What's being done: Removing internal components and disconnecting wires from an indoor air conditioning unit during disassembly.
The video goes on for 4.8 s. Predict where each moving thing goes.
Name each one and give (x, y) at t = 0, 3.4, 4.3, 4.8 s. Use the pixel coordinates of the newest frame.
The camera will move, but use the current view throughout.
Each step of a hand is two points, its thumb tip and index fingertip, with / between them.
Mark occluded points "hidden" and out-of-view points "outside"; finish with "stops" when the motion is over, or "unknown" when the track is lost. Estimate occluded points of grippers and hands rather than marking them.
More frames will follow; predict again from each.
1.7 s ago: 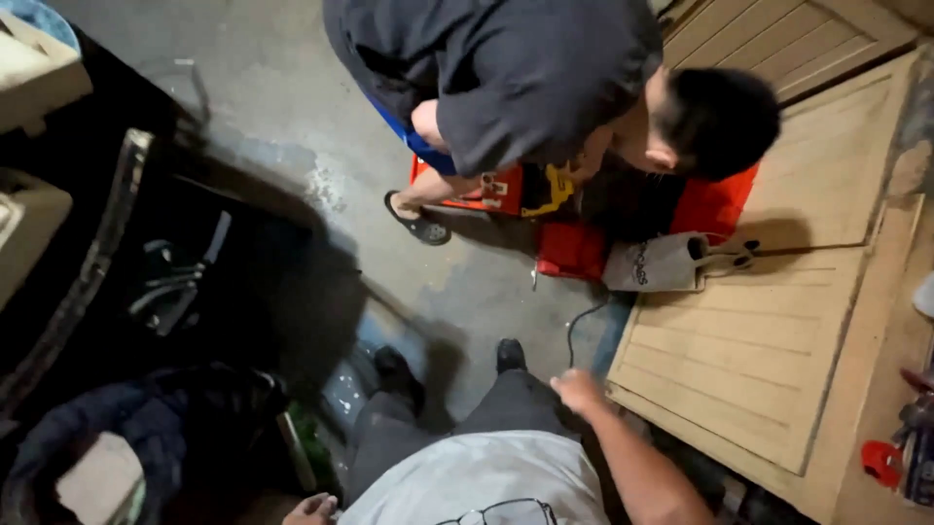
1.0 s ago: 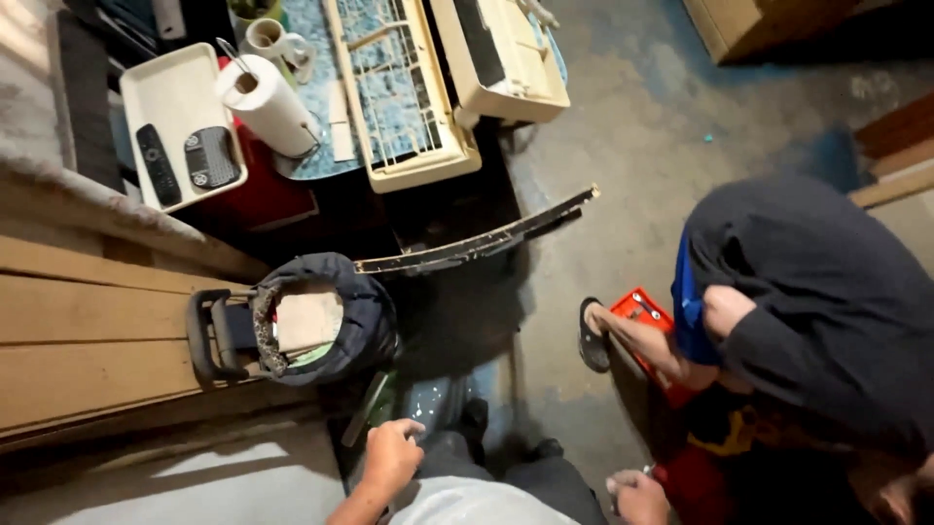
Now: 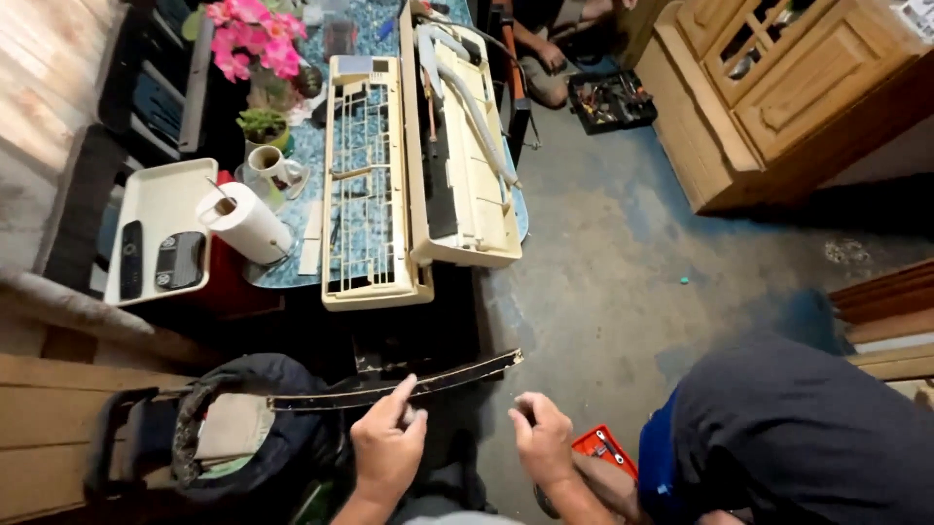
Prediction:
dark gray electrical cable: (474, 35) (456, 40) (451, 64) (453, 64)
left hand: (417, 412)/(414, 377) (489, 39)/(485, 36) outside/(431, 7) outside/(430, 9)
right hand: (514, 413)/(518, 405) (595, 15)/(597, 19) (425, 7)/(418, 16) (425, 13)/(419, 20)

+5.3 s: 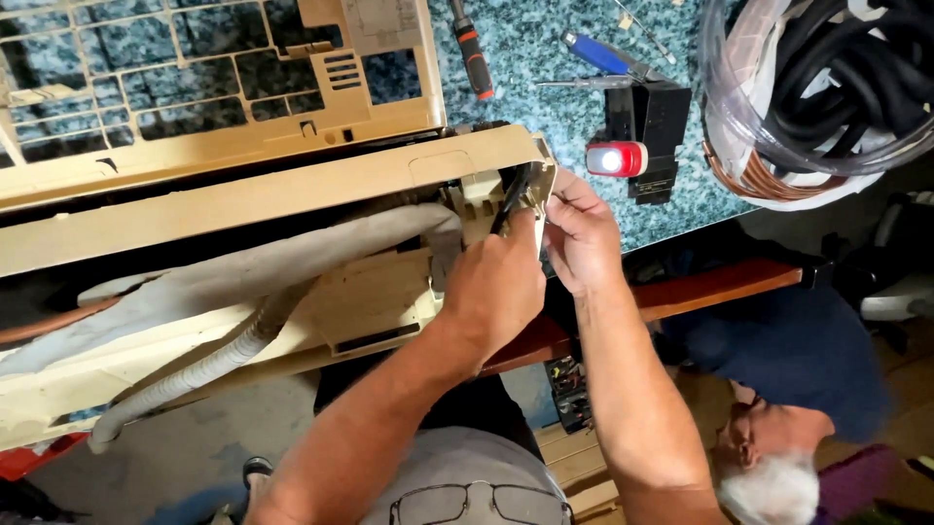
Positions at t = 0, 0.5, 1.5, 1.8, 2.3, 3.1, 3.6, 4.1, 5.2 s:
beige air conditioner indoor unit: (270, 292) (271, 288) (293, 283) (298, 281) (317, 267) stops
dark gray electrical cable: (499, 226) (490, 229) (496, 212) (505, 203) stops
left hand: (534, 264)/(526, 221) (515, 258)/(523, 210) (510, 250)/(515, 245) (512, 245)/(512, 238) (517, 241)/(516, 238) (511, 247)/(511, 246) (509, 252)/(512, 242) (516, 253)/(517, 236) (522, 263)/(522, 235)
right hand: (542, 195)/(537, 171) (533, 197)/(531, 169) (538, 212)/(535, 163) (542, 220)/(536, 167) (546, 224)/(539, 182) (531, 203)/(525, 174) (552, 220)/(542, 200) (552, 212)/(544, 186) (544, 211)/(535, 173)

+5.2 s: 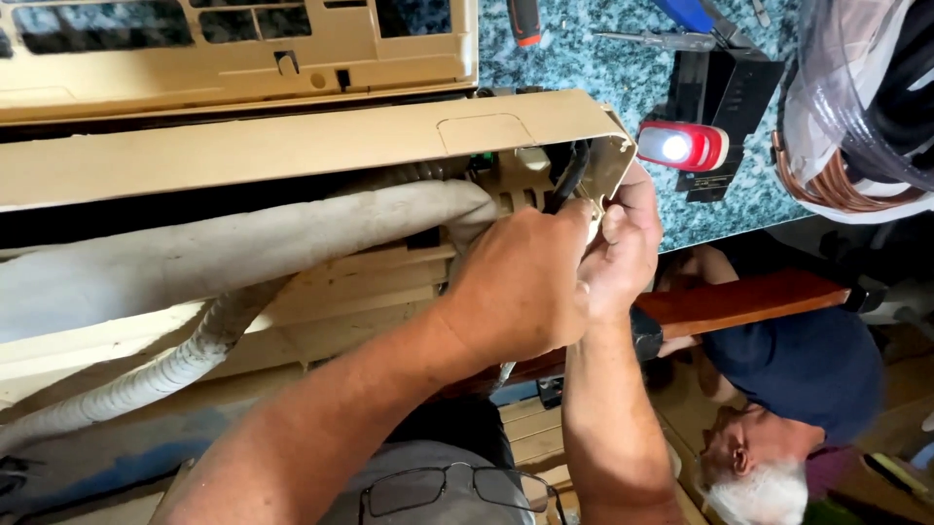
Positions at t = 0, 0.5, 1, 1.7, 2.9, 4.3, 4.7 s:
beige air conditioner indoor unit: (299, 262) (297, 260) (260, 267) (257, 277) (198, 291) (113, 323) (108, 325)
dark gray electrical cable: (559, 197) (567, 191) (556, 215) (553, 226) (505, 323) (504, 333) (508, 337)
left hand: (578, 287)/(577, 244) (569, 294)/(580, 235) (595, 320)/(581, 223) (613, 311)/(589, 236) (569, 223)/(558, 229) (559, 235)/(531, 257) (558, 231)/(536, 261)
right hand: (610, 213)/(600, 158) (597, 226)/(594, 165) (599, 218)/(590, 172) (595, 221)/(590, 176) (581, 198)/(576, 160) (592, 206)/(576, 156) (592, 211)/(579, 153)

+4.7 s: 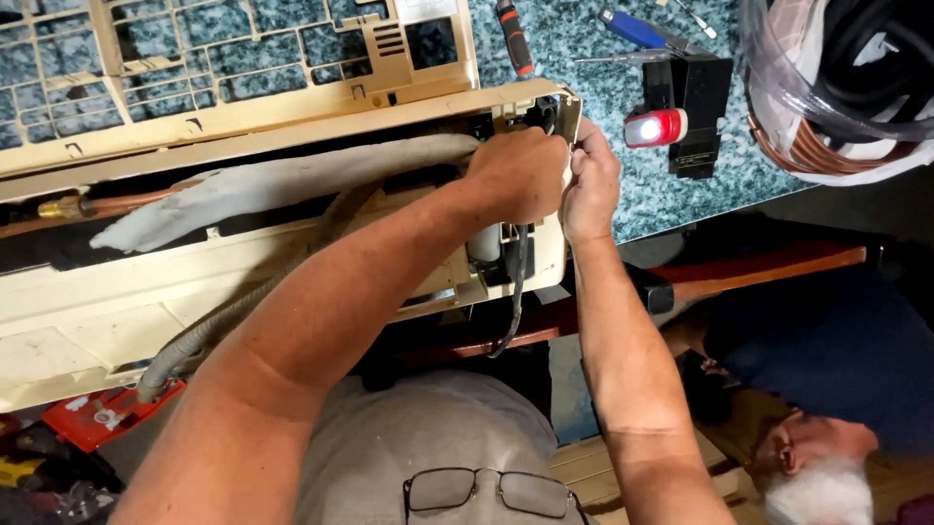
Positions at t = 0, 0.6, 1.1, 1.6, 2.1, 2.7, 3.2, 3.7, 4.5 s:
beige air conditioner indoor unit: (263, 241) (262, 237) (267, 240) (275, 240) (274, 241) (280, 239) (319, 229) (304, 236) (269, 240)
dark gray electrical cable: (521, 260) (527, 256) (527, 253) (530, 253) (535, 261) (535, 272) (537, 276) (524, 274) (518, 150)
thin clear-handled screwdriver: (629, 57) (629, 57) (629, 57) (629, 57) (629, 57) (629, 57) (629, 57) (614, 119) (581, 258)
left hand: (549, 175)/(534, 196) (555, 170)/(543, 187) (560, 178)/(546, 188) (560, 179)/(554, 180) (568, 196)/(564, 202) (572, 197)/(560, 203) (570, 199)/(558, 198) (561, 192)/(557, 198) (569, 145)/(584, 148)
right hand: (571, 157)/(557, 120) (576, 152)/(559, 117) (574, 158)/(560, 133) (575, 160)/(559, 140) (576, 164)/(562, 141) (576, 159)/(561, 134) (610, 87)/(608, 72) (641, 43)/(644, 27) (575, 272)/(575, 263)

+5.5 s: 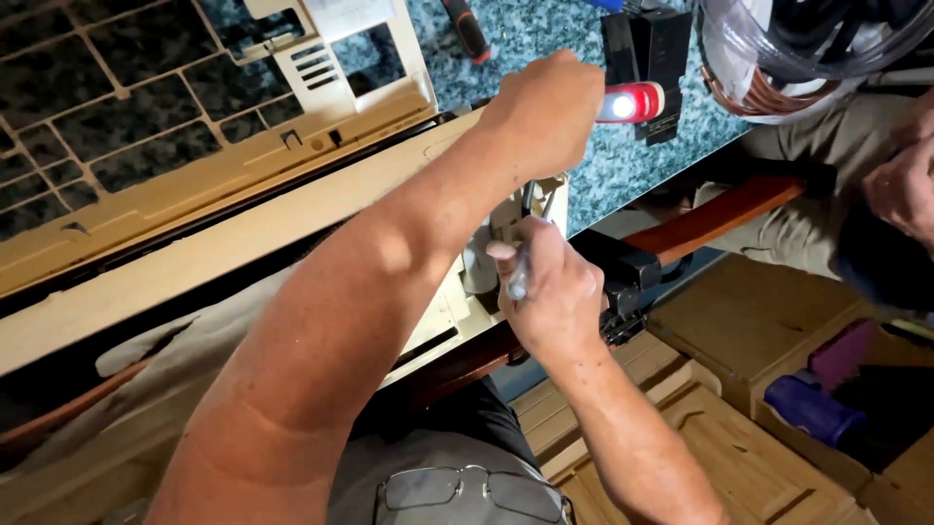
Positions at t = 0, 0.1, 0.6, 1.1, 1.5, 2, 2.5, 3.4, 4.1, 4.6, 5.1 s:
beige air conditioner indoor unit: (270, 335) (267, 336) (268, 332) (263, 337) (260, 338) (272, 329) (281, 330) (292, 332) stops
thin clear-handled screwdriver: (522, 265) (523, 262) (518, 261) (512, 257) (504, 250) (497, 247) (490, 249) (485, 251) (482, 247) (482, 243) (486, 240)
left hand: (565, 140)/(586, 105) (567, 138)/(587, 106) (568, 141)/(586, 106) (569, 140)/(584, 101) (543, 131)/(558, 133) (548, 154)/(550, 144) (550, 153)/(547, 148) (529, 141)/(534, 162) (531, 139)/(537, 154) (536, 130)/(542, 144) (536, 126)/(542, 138)
right hand: (501, 242)/(526, 240) (501, 238)/(527, 235) (503, 231)/(518, 232) (503, 241)/(515, 229) (507, 237)/(513, 234) (520, 230)/(516, 226) (524, 229)/(515, 223) (520, 235)/(510, 218) (523, 237)/(513, 230) (508, 236)/(508, 224) (504, 230)/(506, 222)

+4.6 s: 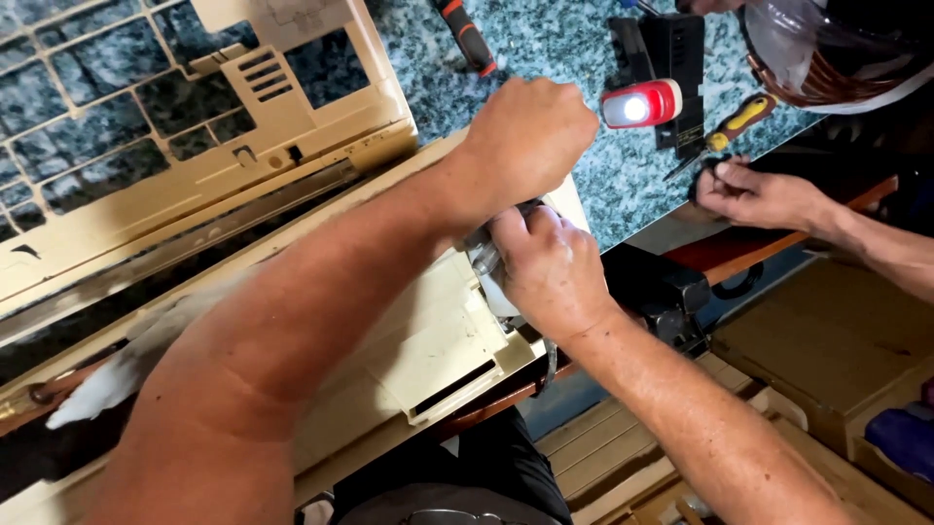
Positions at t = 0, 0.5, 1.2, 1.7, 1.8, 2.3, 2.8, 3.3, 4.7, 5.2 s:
beige air conditioner indoor unit: (292, 353) (291, 352) (296, 354) (297, 362) (304, 355) (317, 361) (313, 374) (296, 378) (315, 371) (313, 377)
dark gray electrical cable: (552, 362) (552, 362) (552, 362) (552, 362) (552, 362) (552, 362) (552, 362) (552, 362) (662, 214) (641, 215)
thin clear-handled screwdriver: (490, 257) (493, 253) (524, 250) (502, 252) (508, 248) (627, 332) (649, 404) hidden (725, 190) (716, 192)
left hand: (546, 131)/(554, 146) (546, 128)/(555, 140) (543, 129)/(554, 138) (544, 138)/(553, 140) (547, 141)/(551, 141) (537, 159)/(522, 141) (537, 132)/(496, 134) (560, 122)/(494, 132) (504, 148)/(492, 160) (496, 152)/(500, 159)
right hand: (519, 249)/(516, 235) (513, 242)/(513, 233) (499, 233)/(515, 226) (495, 244)/(516, 229) (497, 241)/(516, 230) (597, 322)/(597, 311) (620, 441)/(632, 384) (541, 356)/(565, 334) (674, 229)/(681, 217) (667, 235)/(678, 226)

